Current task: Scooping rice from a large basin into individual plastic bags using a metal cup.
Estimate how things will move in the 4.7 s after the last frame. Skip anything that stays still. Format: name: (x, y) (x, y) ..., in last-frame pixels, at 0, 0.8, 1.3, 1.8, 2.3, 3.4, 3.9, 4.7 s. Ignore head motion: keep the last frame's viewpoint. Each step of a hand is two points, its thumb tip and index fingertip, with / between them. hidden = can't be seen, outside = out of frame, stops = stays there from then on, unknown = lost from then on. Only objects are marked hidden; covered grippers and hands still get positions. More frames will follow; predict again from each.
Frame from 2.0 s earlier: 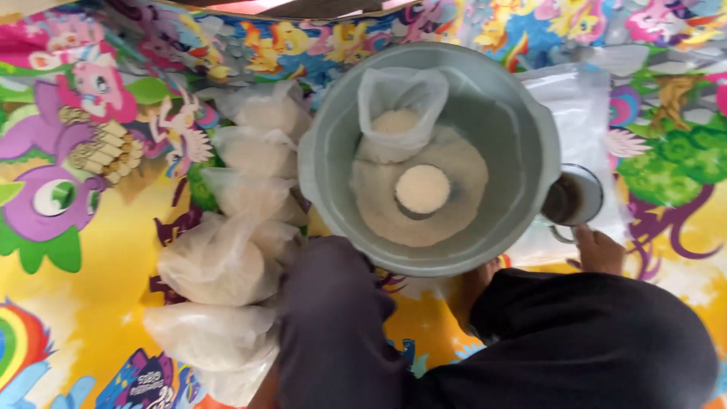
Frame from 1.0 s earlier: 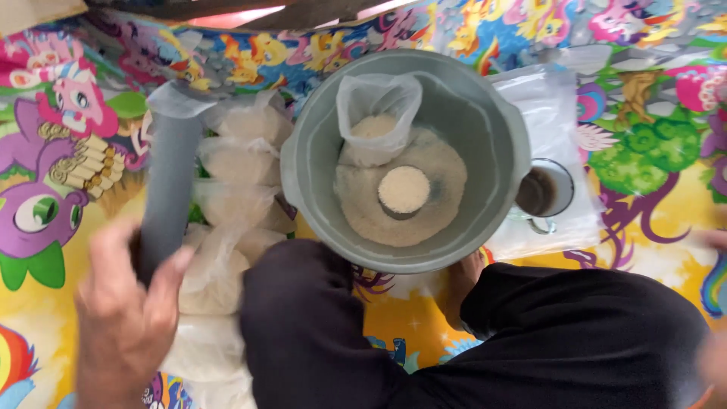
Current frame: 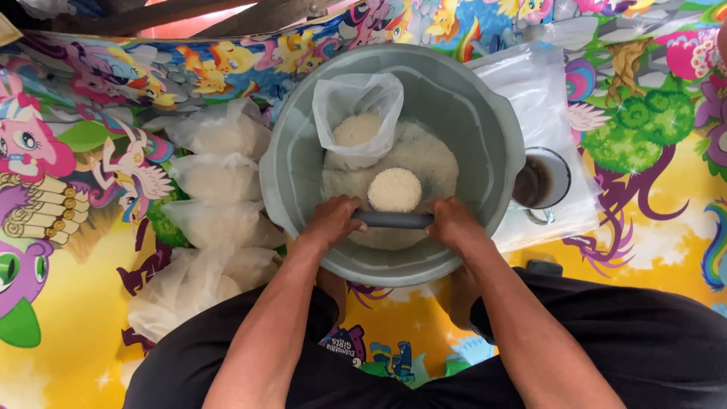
gray leveling pipe: (392, 219) (390, 201) (384, 192) (381, 185) (372, 181) (419, 257) (382, 300) (380, 311)
left hand: (365, 227)/(362, 208) (370, 209)/(363, 193) (368, 203)/(359, 189) (366, 195)/(359, 191) (356, 192)/(354, 205) (412, 300)/(411, 276) (380, 306)/(387, 281) (386, 257)/(382, 278)
right hand: (428, 235)/(429, 212) (430, 199)/(432, 197) (422, 187)/(423, 184) (409, 172)/(419, 160) (395, 159)/(392, 145) (463, 131)/(445, 141) (464, 127)/(453, 129) (420, 168)/(427, 183)

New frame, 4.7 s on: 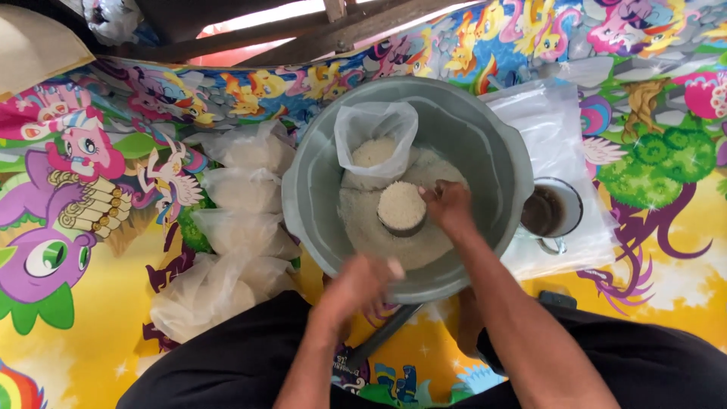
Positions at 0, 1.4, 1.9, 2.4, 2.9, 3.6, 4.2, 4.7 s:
dark metal cup: (402, 209) (402, 209) (397, 208) (409, 220) (422, 241) (413, 240) (415, 224) (417, 212)
clear plastic bag of rice: (375, 143) (384, 166) (387, 176) (392, 184) (405, 202) (399, 199) (393, 191) (392, 184)
left hand: (391, 265)/(387, 286) (364, 180)/(369, 190) (371, 189)/(381, 195) (367, 195)/(384, 207) (383, 208)/(390, 227) (372, 210)/(381, 226) (378, 196)/(388, 223) (383, 192)/(392, 214)
right hand: (428, 186)/(434, 201) (414, 164)/(414, 172) (421, 183)/(415, 186) (433, 186)/(421, 195) (447, 204)/(437, 221) (441, 200)/(429, 220) (429, 174)/(424, 187) (408, 200)/(452, 211)

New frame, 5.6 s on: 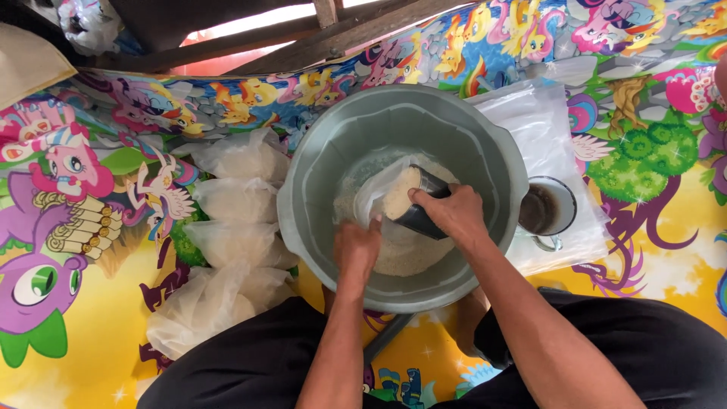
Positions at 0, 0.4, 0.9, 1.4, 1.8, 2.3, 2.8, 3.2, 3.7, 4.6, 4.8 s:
dark metal cup: (418, 202) (419, 205) (422, 194) (435, 173) (438, 169) (452, 164) (452, 158) (459, 148) (471, 140) (448, 134) (450, 135)
clear plastic bag of rice: (375, 194) (386, 189) (379, 198) (380, 199) (383, 198) (388, 203) (393, 204) (388, 200) stops
left hand: (374, 217)/(359, 226) (372, 185)/(370, 181) (361, 173)/(368, 176) (410, 243)/(410, 231) (424, 247)/(414, 220) (437, 257)/(428, 247) (453, 241)/(446, 219) (398, 257)/(399, 244) (399, 268)/(395, 254) (297, 209)/(297, 202) (301, 208)/(304, 209)
right hand: (405, 194)/(445, 191) (402, 195)/(443, 192) (403, 188)/(440, 184) (413, 172)/(449, 163) (416, 168)/(454, 164) (429, 170)/(466, 137) (427, 167)/(469, 125) (449, 151)/(475, 127) (456, 144)/(486, 121) (435, 146)/(474, 87) (434, 154)/(470, 92)

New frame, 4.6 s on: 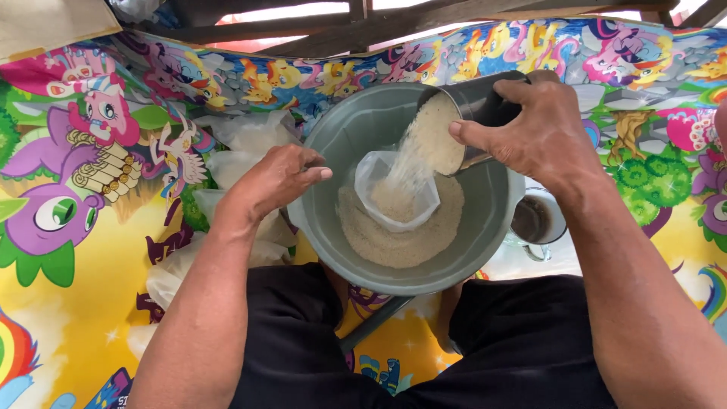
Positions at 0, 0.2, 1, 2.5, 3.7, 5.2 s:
dark metal cup: (471, 122) (473, 122) (471, 115) (471, 107) stops
left hand: (323, 174)/(322, 171) (328, 173)/(328, 177) (323, 171)/(322, 175) (298, 169)/(294, 174) (278, 168)/(277, 168) (331, 189)/(314, 194)
right hand: (458, 130)/(500, 83) (457, 136)/(496, 86) (454, 134)/(497, 81) (449, 132)/(483, 83) (454, 133)/(487, 81) (443, 137)/(477, 88)

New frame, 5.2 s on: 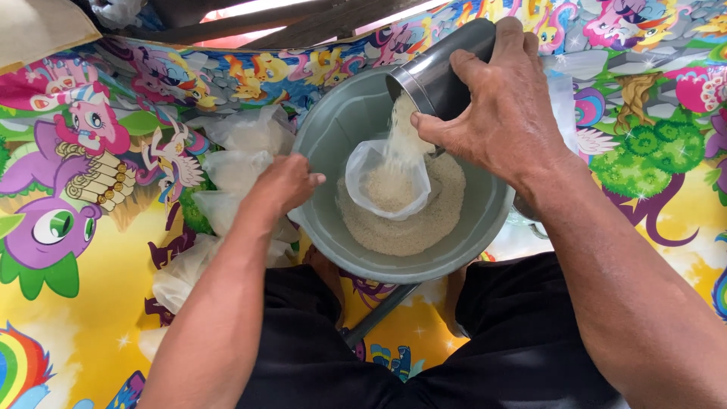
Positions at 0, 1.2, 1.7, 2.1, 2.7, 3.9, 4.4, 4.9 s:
dark metal cup: (446, 77) (444, 66) (441, 64) (444, 64) (434, 64) (441, 59) (431, 62) (423, 64)
left hand: (319, 180)/(303, 187) (354, 188)/(358, 191) stops
right hand: (422, 116)/(453, 62) (422, 114)/(450, 53) (418, 115)/(447, 52) (418, 115)/(449, 51) (413, 117)/(440, 54) (416, 106)/(445, 40) (407, 112)/(435, 46) (400, 113)/(428, 47)

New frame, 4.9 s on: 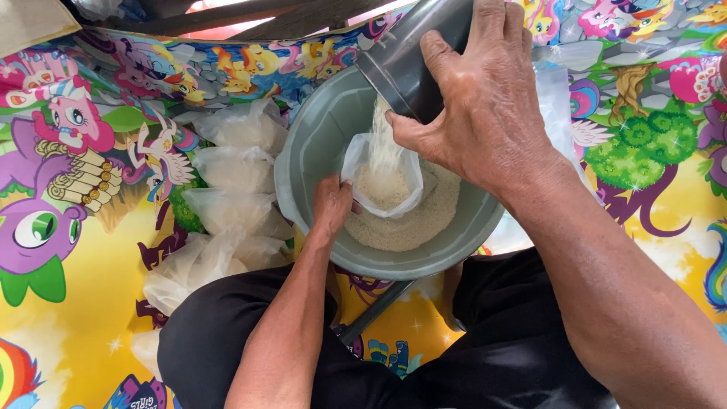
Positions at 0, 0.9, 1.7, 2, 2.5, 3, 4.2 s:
dark metal cup: (420, 57) (417, 58) (417, 58) (411, 63) (402, 67) (397, 73) (440, 123)
right hand: (396, 109)/(425, 39) (394, 106)/(424, 36) (396, 105)/(425, 33) (390, 106)/(418, 35) (381, 115)/(411, 39) (387, 139)/(396, 65) (449, 104)/(461, 122)

